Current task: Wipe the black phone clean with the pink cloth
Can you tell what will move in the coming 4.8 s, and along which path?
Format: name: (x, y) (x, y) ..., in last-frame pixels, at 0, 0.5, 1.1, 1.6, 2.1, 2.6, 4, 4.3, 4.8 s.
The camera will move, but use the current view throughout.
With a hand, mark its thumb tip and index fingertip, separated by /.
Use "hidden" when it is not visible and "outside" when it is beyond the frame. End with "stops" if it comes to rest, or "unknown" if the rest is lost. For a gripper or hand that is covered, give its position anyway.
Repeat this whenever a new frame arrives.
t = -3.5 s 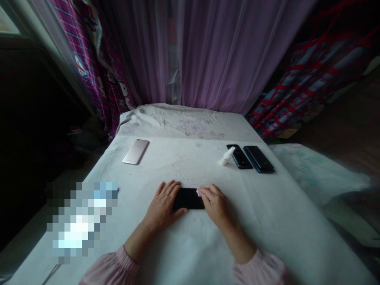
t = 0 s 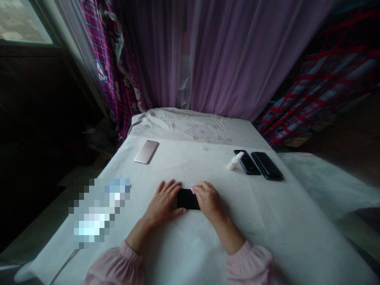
black phone: (189, 199) (189, 201) (193, 199) (202, 203) (206, 196) (201, 183) (197, 178) (199, 180) (198, 182)
pink cloth: (194, 191) (193, 197) (201, 198) (219, 193) (218, 183) (211, 175) (200, 176) (209, 176) (208, 182)
left hand: (186, 211)/(183, 188) (186, 212)/(183, 188) (186, 211)/(183, 188) (197, 226)/(187, 200) (195, 208)/(192, 192) (194, 194)/(198, 186) (200, 194)/(206, 192) (199, 195)/(204, 194) (197, 190)/(194, 175)
right hand: (196, 190)/(190, 191) (194, 197)/(189, 199) (203, 199)/(197, 200) (222, 192)/(218, 189) (220, 182)/(215, 179) (209, 174)/(206, 170) (201, 176)/(196, 176) (208, 176)/(205, 170) (211, 174)/(207, 174)

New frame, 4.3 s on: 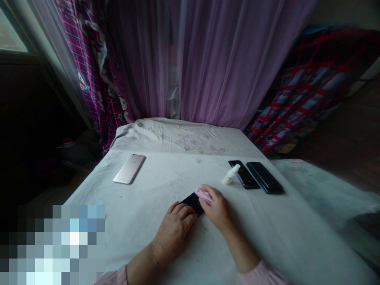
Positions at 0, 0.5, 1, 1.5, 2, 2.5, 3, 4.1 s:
black phone: (192, 204) (190, 209) (185, 215) (186, 214) (186, 214) (190, 211) stops
pink cloth: (204, 196) (204, 205) (200, 208) (197, 212) (194, 223) (215, 197) (201, 198) (197, 195)
left hand: (193, 222)/(200, 219) (191, 216)/(186, 196) (188, 207)/(187, 208) (192, 210)/(189, 207) (189, 208)/(186, 207) (186, 208)/(186, 203) (193, 224)/(194, 215) (190, 222)/(194, 213)
right hand: (203, 195)/(199, 188) (206, 195)/(202, 194) (200, 206)/(196, 195) (196, 202)/(195, 191) (191, 210)/(188, 210) (213, 189)/(212, 189) (201, 195)/(199, 189) (200, 195)/(193, 194)

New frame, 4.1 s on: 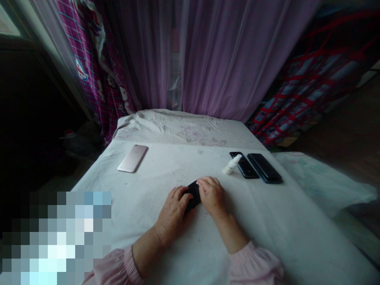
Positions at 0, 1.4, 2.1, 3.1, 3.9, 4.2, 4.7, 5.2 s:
pink cloth: (198, 183) (199, 180) (202, 183) (203, 188) (205, 193) (203, 198) (201, 199) (210, 194)
left hand: (192, 207)/(195, 199) (191, 207)/(195, 201) (188, 208)/(192, 203) (189, 208)/(192, 203) (189, 207)/(193, 203) (189, 208)/(192, 203) (190, 207)/(193, 203) (184, 212)/(178, 194)
right hand: (201, 183)/(194, 182) (202, 181)/(196, 179) (205, 183)/(199, 181) (207, 189)/(200, 188) (209, 195)/(202, 194) (207, 198)/(200, 198) (205, 199)/(198, 200) (214, 194)/(208, 193)

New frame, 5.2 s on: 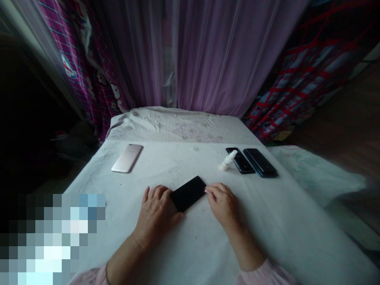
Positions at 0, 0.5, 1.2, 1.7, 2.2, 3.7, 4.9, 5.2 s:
pink cloth: (207, 191) (195, 196) (203, 197) (205, 196) (202, 189) (186, 191) (209, 187) (197, 189)
left hand: (181, 210)/(174, 192) (184, 209)/(176, 190) (184, 209)/(183, 188) (182, 206)/(181, 185) (181, 206)/(181, 182) (186, 210)/(180, 181) (191, 218)/(183, 195) (190, 217)/(183, 195)
right hand: (210, 190)/(204, 190) (200, 196)/(193, 197) (206, 196)/(199, 198) (207, 195)/(201, 196) (202, 185)/(197, 186) (192, 190)/(184, 191) (208, 183)/(203, 184) (198, 186)/(194, 188)

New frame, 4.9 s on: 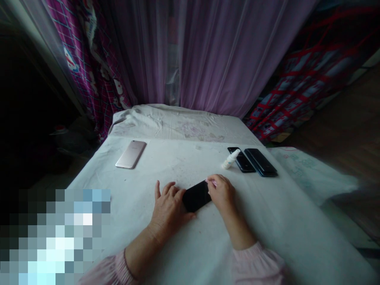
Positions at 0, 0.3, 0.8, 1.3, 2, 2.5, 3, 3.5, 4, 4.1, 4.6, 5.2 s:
black phone: (196, 196) (195, 197) (195, 198) (196, 196) (196, 196) (196, 195) (190, 189) (189, 189) (190, 190) stops
pink cloth: (211, 184) (201, 186) (204, 187) (211, 186) (211, 192) (219, 196) (213, 195) (205, 182) (207, 186) (205, 182) (202, 181) (204, 191)
left hand: (194, 214)/(187, 192) (194, 213)/(187, 192) (194, 213)/(187, 191) (193, 212)/(186, 191) (192, 214)/(186, 191) (189, 210)/(183, 189) (188, 202)/(184, 180) (183, 199)/(185, 181) (183, 200)/(186, 181) (183, 201)/(186, 181) (191, 201)/(186, 181) (191, 203)/(186, 182)
right hand: (211, 181)/(206, 182) (201, 184)/(197, 186) (206, 185)/(200, 187) (211, 184)/(208, 187) (211, 189)/(207, 191) (217, 186)/(216, 190) (210, 189)/(209, 193) (204, 180)/(200, 180) (206, 183)/(203, 184) (204, 179)/(201, 181) (203, 182)/(198, 181) (204, 188)/(199, 188)

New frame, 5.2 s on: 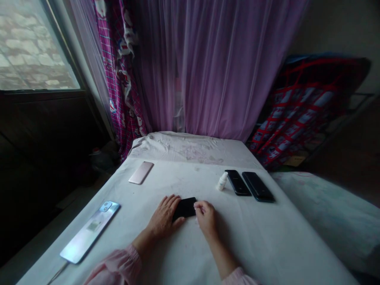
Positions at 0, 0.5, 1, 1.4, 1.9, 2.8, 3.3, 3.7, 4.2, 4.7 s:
pink cloth: (198, 209) (194, 199) (187, 198) (195, 198) (201, 197) (199, 208) (197, 201) (200, 210) (199, 211) (192, 213)
right hand: (198, 207)/(194, 206) (195, 196)/(191, 196) (190, 200)/(184, 200) (197, 199)/(190, 200) (202, 196)/(196, 197) (200, 209)/(196, 210) (197, 201)/(193, 201) (201, 210)/(198, 211) (201, 212)/(196, 212) (196, 215)/(189, 215)

